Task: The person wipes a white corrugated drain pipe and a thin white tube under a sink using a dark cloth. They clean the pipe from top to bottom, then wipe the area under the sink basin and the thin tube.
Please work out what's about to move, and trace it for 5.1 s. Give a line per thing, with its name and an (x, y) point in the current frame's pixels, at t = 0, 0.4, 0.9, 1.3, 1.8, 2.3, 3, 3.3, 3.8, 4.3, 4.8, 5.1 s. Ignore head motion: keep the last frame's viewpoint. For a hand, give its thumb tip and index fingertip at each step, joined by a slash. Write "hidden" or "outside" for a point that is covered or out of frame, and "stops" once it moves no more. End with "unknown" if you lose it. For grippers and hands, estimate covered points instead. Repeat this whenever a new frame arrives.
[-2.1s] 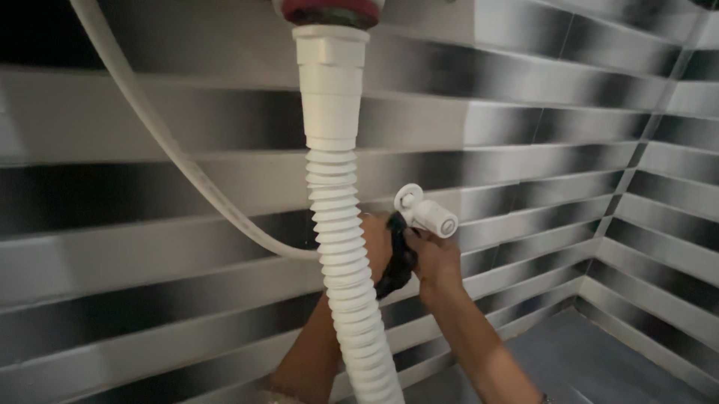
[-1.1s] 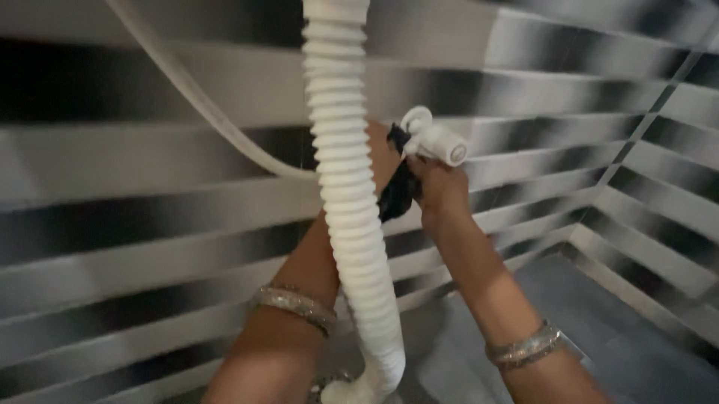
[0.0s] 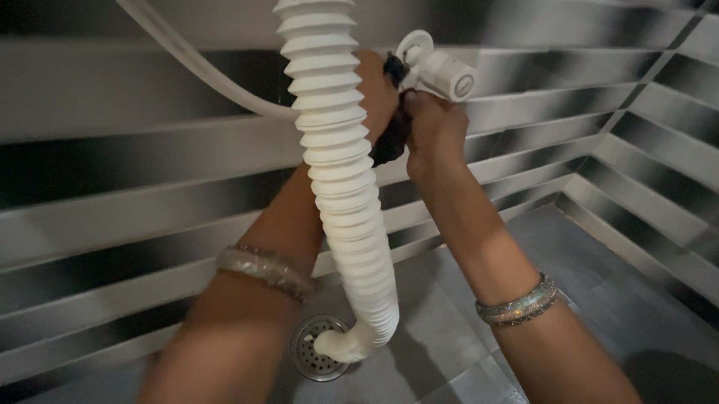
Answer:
dark cloth: (392, 132) (393, 133) (387, 132) (386, 134) (387, 130) (386, 130) (394, 115) (394, 126) (395, 124) (396, 123) (388, 136) (380, 164)
right hand: (411, 97)/(418, 81) (412, 97)/(415, 85) (407, 100)/(410, 83) (407, 106)/(403, 99) (405, 108)/(401, 100) (403, 101)/(393, 94) (408, 98)/(391, 84) (404, 102)/(391, 91) (409, 102)/(393, 90) (411, 110)/(400, 93) (401, 114)/(389, 107) (382, 126)/(364, 115)

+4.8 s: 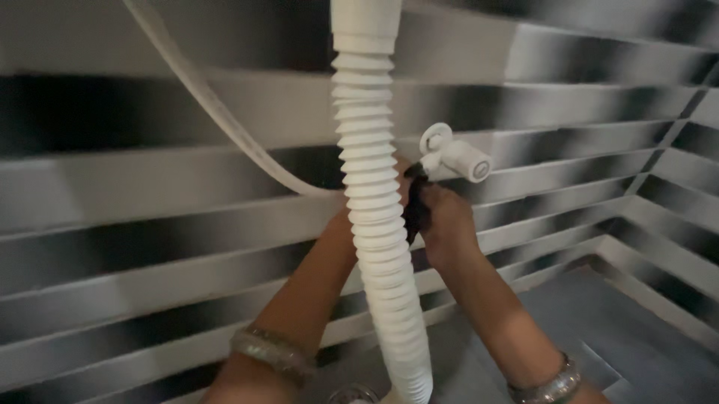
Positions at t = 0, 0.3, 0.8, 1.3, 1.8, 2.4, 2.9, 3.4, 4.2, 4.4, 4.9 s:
dark cloth: (416, 206) (410, 235) (438, 207) (512, 177) (517, 164) (471, 178) (470, 194) (472, 190) (486, 189) stops
right hand: (427, 188)/(415, 181) (411, 203)/(394, 192) (451, 181)/(447, 159) (520, 147)/(520, 119) (527, 124)/(518, 98) (462, 139)/(462, 118) (449, 147)/(455, 141) (454, 140)/(457, 135) (483, 153)/(484, 149) (485, 147)/(481, 148) (487, 154)/(481, 153)

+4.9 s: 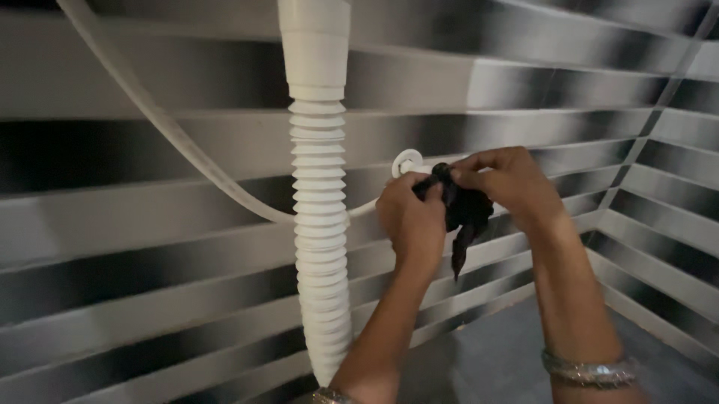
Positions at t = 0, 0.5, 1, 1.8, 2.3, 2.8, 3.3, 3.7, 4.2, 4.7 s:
dark cloth: (463, 208) (463, 206) (455, 207) (461, 211) (461, 209) (455, 214) (448, 215) (453, 217) (448, 220) (454, 226)
right hand: (458, 175)/(453, 173) (459, 173)/(455, 169) (451, 170)/(447, 164) (455, 174)/(449, 174) (459, 175)/(453, 174) (462, 173)/(454, 175) (463, 175)/(452, 177) (471, 176)/(462, 175) (466, 186)/(456, 184) (467, 191)/(456, 192)

